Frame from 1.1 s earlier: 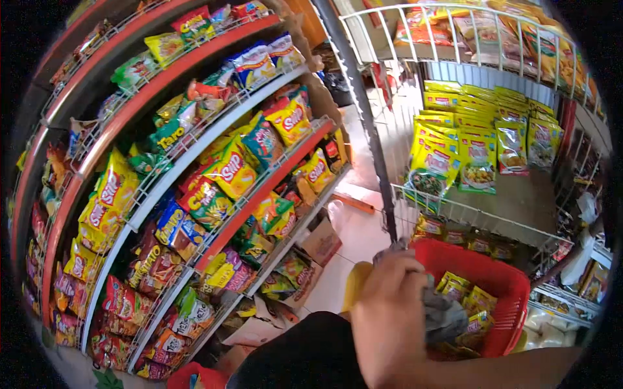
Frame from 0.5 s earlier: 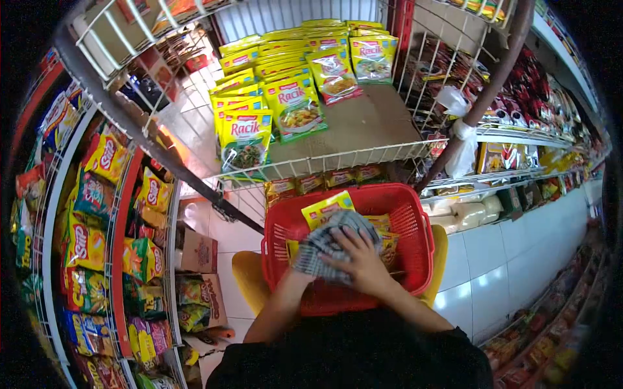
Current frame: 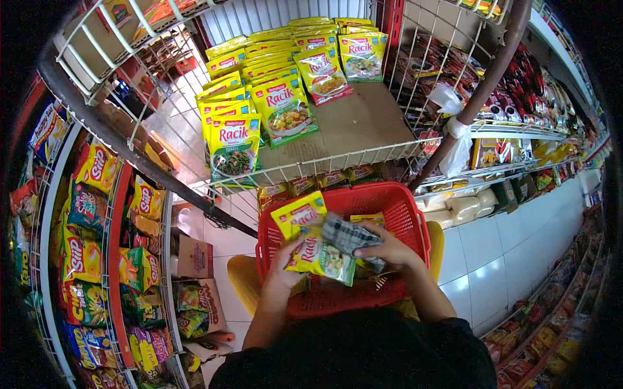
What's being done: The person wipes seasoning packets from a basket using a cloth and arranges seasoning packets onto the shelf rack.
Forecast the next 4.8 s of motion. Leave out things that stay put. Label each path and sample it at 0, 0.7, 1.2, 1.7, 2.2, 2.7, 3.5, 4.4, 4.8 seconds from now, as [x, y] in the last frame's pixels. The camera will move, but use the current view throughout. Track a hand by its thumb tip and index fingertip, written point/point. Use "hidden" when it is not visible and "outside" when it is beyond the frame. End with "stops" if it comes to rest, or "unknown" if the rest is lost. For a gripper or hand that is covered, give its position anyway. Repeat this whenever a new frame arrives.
grey checked cloth: [350, 239] [331, 241] [338, 274] [390, 64] [301, 227] [332, 224] [352, 232] [409, 229] [405, 228]
yellow-green Racik seasoning packet: [323, 259] [320, 259] [316, 256] [367, 48] [378, 62] stops
yellow-green Racik seasoning packet: [301, 219] [304, 221] [305, 232] [288, 237] [299, 261] [302, 236] [298, 139] [294, 119] [294, 119]
bunch of yellow Racik seasoning packets: hidden hidden hidden [297, 294] [297, 294] [297, 294] [297, 294] [297, 294] [319, 277]
left hand: [302, 235]/[311, 228] [306, 240]/[314, 230] [308, 246]/[303, 231] [254, 241]/[283, 228] [291, 248]/[306, 229] [264, 242]/[280, 225] [266, 172]/[262, 169] [305, 264]/[302, 251] [308, 251]/[309, 242]
right hand: [357, 252]/[353, 226] [347, 256]/[335, 239] [356, 271]/[346, 260] [403, 88]/[405, 73] [309, 260]/[293, 235] [331, 232]/[317, 225] [371, 230]/[366, 215] [427, 227]/[425, 220] [425, 227]/[420, 221]

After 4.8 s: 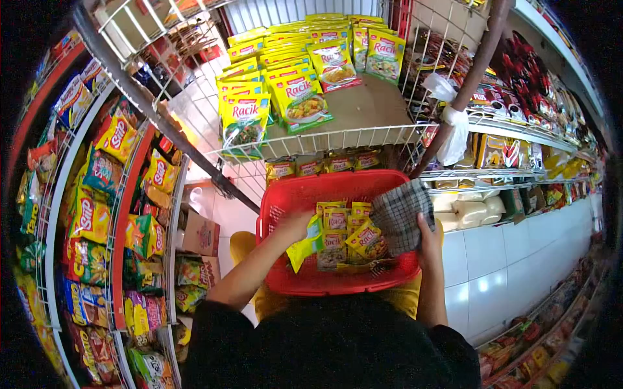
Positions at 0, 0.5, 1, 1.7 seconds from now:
grey checked cloth: [402, 216] [349, 260] [340, 245] [363, 243]
bunch of yellow Racik seasoning packets: [307, 243] [346, 203] [321, 186] [325, 198]
left hand: [307, 230]/[309, 222] [329, 220]/[330, 208] [317, 222]/[310, 211] [326, 245]/[318, 221]
right hand: [421, 216]/[418, 211] [374, 213]/[358, 210] [350, 215]/[349, 205] [369, 209]/[366, 201]

